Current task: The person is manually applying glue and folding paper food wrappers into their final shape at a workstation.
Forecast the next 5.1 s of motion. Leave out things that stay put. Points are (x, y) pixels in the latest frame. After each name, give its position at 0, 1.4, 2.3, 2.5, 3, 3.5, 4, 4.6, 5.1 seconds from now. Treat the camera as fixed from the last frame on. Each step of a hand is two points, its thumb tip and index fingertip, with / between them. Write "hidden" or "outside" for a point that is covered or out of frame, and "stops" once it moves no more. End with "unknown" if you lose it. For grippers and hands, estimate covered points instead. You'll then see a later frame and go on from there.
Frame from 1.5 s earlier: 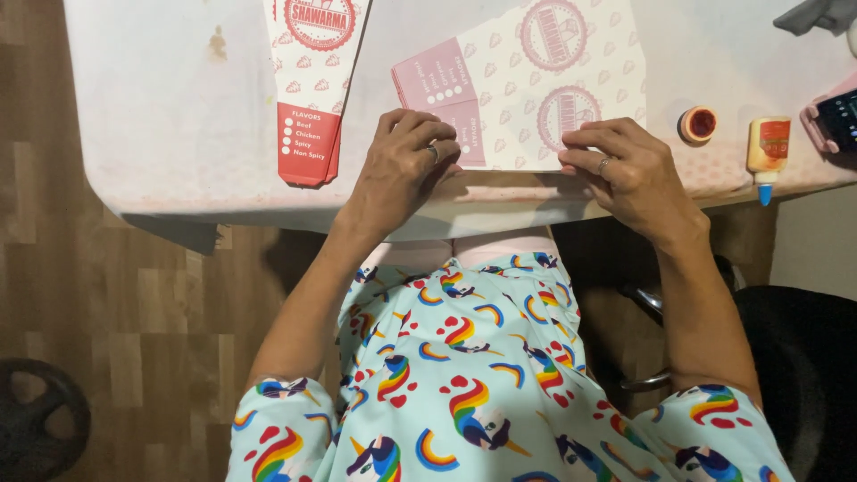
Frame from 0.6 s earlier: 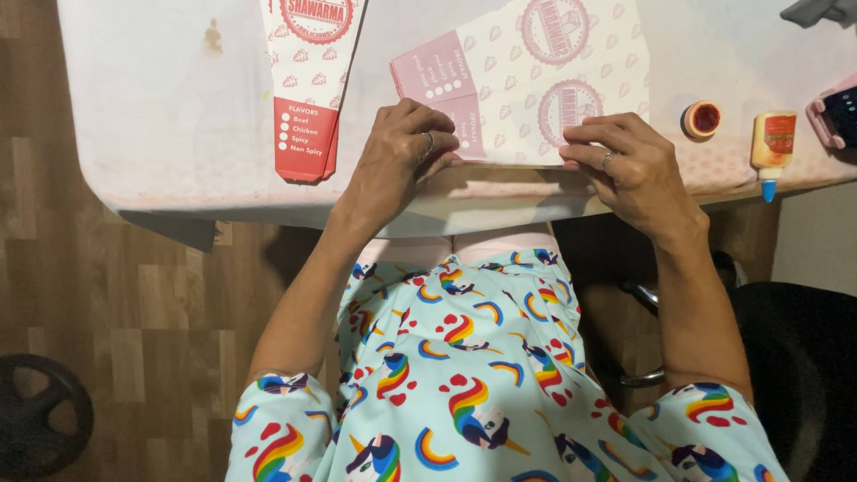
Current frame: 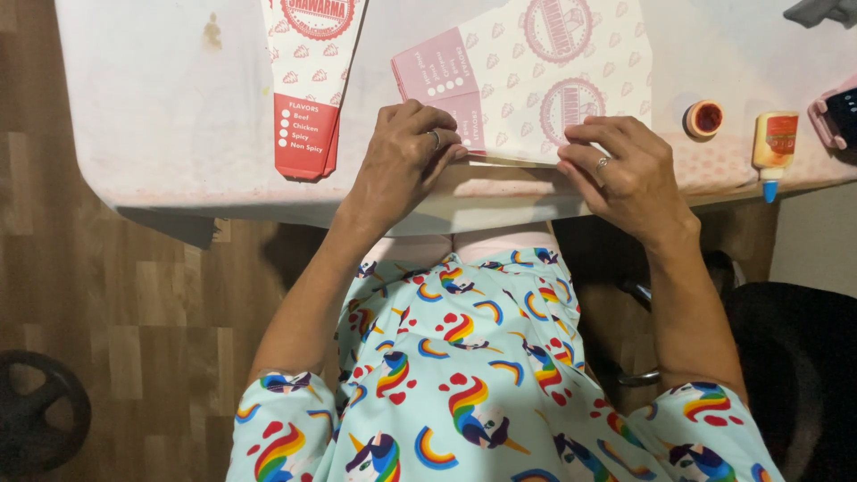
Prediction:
left hand: (467, 148)/(457, 145) (431, 157)/(425, 155) (431, 140)/(420, 149) (430, 140)/(421, 148) (420, 140)/(420, 143) (460, 173)/(470, 149) (448, 186)/(504, 150) (480, 190)/(540, 146) (475, 180)/(538, 144)
right hand: (559, 157)/(562, 152) (487, 153)/(489, 156) (489, 150)/(492, 143) (492, 154)/(494, 143) (497, 149)/(494, 138) (539, 148)/(545, 144) (535, 153)/(549, 144) (582, 148)/(592, 146) (589, 155)/(605, 144)

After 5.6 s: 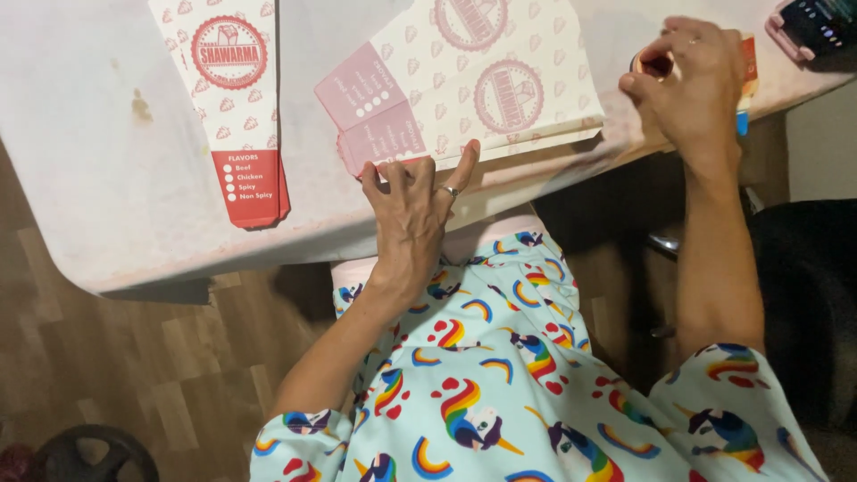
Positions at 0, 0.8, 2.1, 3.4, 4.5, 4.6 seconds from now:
red and white shawarma paper wrapper: (469, 72) (463, 75) (455, 77) (452, 75) (446, 79) (445, 77)
small round jar with red top: (652, 64) (554, 137) (420, 155) hidden (299, 165) (299, 165)
left hand: (412, 192)/(477, 141) (440, 213)/(470, 148) (448, 181)/(440, 150) (318, 162)/(309, 149) (403, 163)/(403, 147) (421, 182)/(420, 169)
right hand: (625, 82)/(644, 60) (529, 146)/(539, 139) (424, 169)/(429, 103) (470, 157)/(471, 150) (464, 146)/(470, 146) (466, 145)/(469, 146)

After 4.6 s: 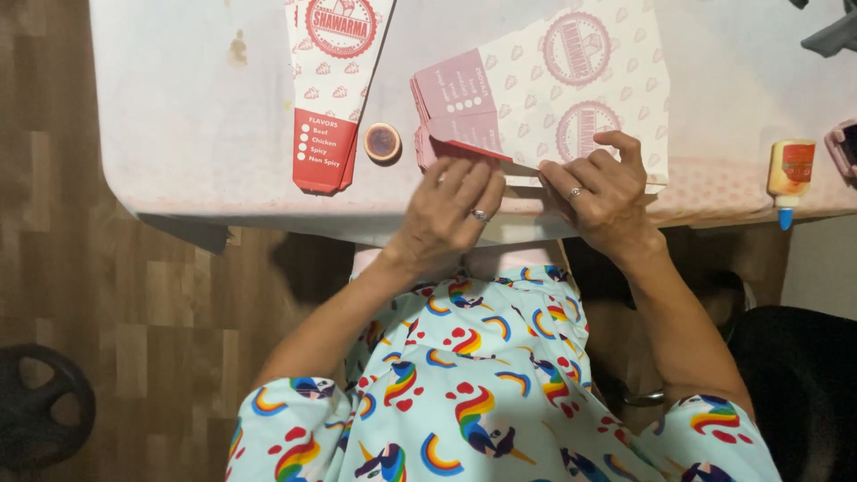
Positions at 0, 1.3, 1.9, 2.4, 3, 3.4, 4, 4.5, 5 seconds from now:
red and white shawarma paper wrapper: (550, 98) (541, 96) (548, 126) (553, 123) (556, 122) (560, 125) stops
left hand: (501, 188)/(503, 175) (517, 185)/(497, 145) (516, 183)/(495, 155) (482, 141)/(476, 145) (469, 145)/(468, 148) (467, 141)/(466, 146) (478, 146)/(469, 149) (490, 154)/(482, 154) (511, 158)/(511, 146)
right hand: (544, 165)/(546, 168) (537, 14)/(537, 22) (525, 156)/(532, 158) (525, 150)/(533, 153) (566, 164)/(567, 166) (602, 169)/(602, 172) (597, 163)/(600, 163) (622, 172)/(621, 175) (620, 181)/(600, 177)

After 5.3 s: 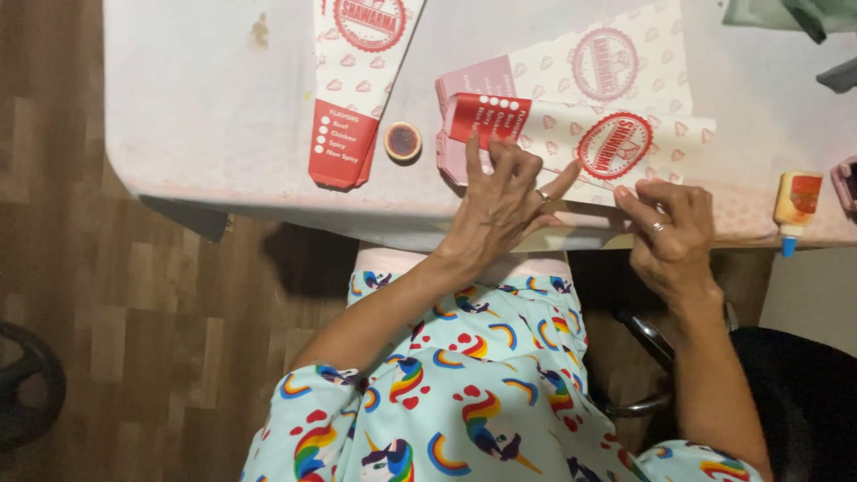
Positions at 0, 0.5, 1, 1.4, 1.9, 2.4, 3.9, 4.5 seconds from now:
red and white shawarma paper wrapper: (578, 139) (584, 145) (592, 139) (565, 140) (577, 140) (578, 139) (582, 141) (559, 63)
small round jar with red top: (403, 141) (387, 144) (514, 121) (562, 109) (504, 111) (685, 114) (722, 129) (734, 139)
left hand: (564, 225)/(580, 159) (510, 206)/(522, 200) (523, 206)/(558, 183) (514, 190)/(577, 163) (515, 201)/(564, 181) (506, 195)/(580, 162) (523, 178)/(584, 159) (517, 125)/(488, 98)
right hand: (648, 211)/(620, 193) (384, 153)/(377, 152) (500, 124)/(497, 107) (553, 115)/(546, 102) (494, 113)/(491, 98) (663, 120)/(678, 107) (706, 121)/(716, 109) (714, 147)/(724, 130)

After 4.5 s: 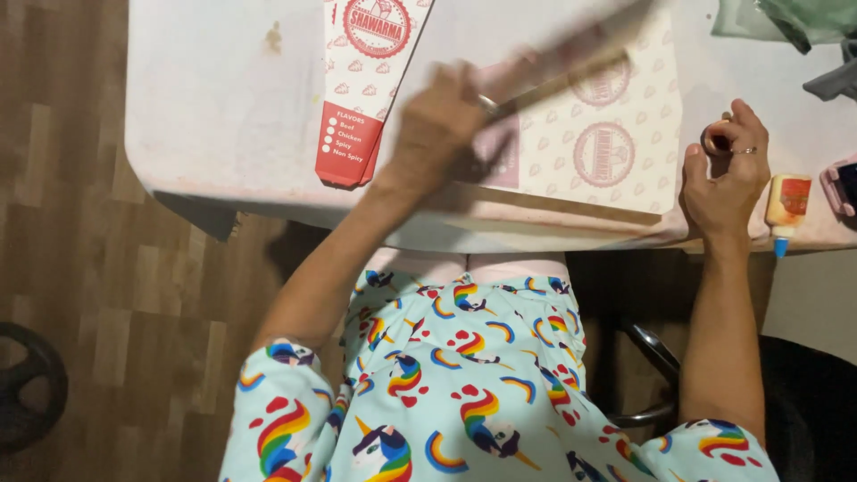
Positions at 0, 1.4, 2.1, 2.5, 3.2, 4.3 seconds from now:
red and white shawarma paper wrapper: (549, 64) (359, 81) stops
left hand: (511, 124)/(484, 98) (460, 189)/(457, 120) (488, 192)/(457, 143) (487, 187)/(461, 140) (488, 186)/(460, 139) (486, 172)/(479, 175)
right hand: (701, 149)/(710, 132) (627, 229)/(666, 169) (623, 227)/(670, 164) (565, 195)/(568, 188) (567, 189)/(568, 188) (533, 191)/(539, 185)

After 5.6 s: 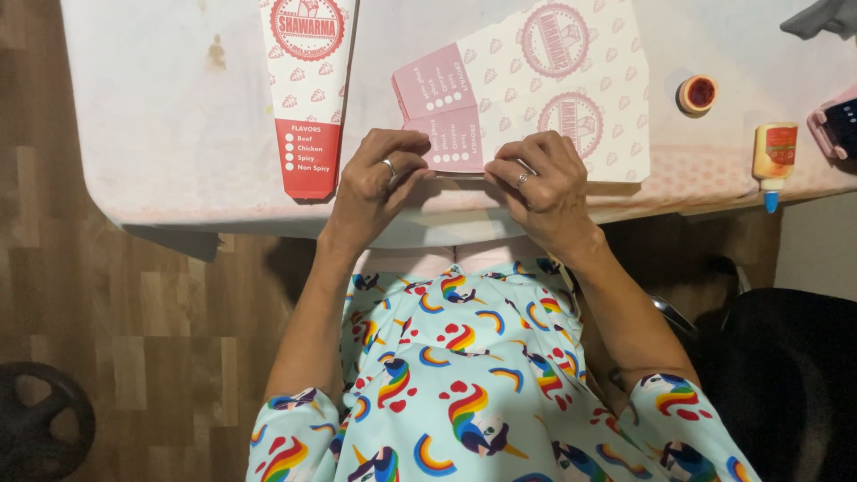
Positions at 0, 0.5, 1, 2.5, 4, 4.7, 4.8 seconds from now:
small round jar with red top: (696, 95) (696, 95) (696, 95) (696, 95) (682, 100) (548, 168) (583, 165)
left hand: (434, 166)/(424, 169) (434, 155)/(425, 169) (432, 155)/(422, 163) (485, 211)/(513, 163) (488, 235)/(529, 160) stops
right hand: (484, 166)/(489, 171) (487, 162)/(493, 159) (492, 167)/(490, 155) (556, 164)/(566, 160) (676, 93)/(681, 85) (525, 180)/(532, 165) (560, 175)/(567, 161)

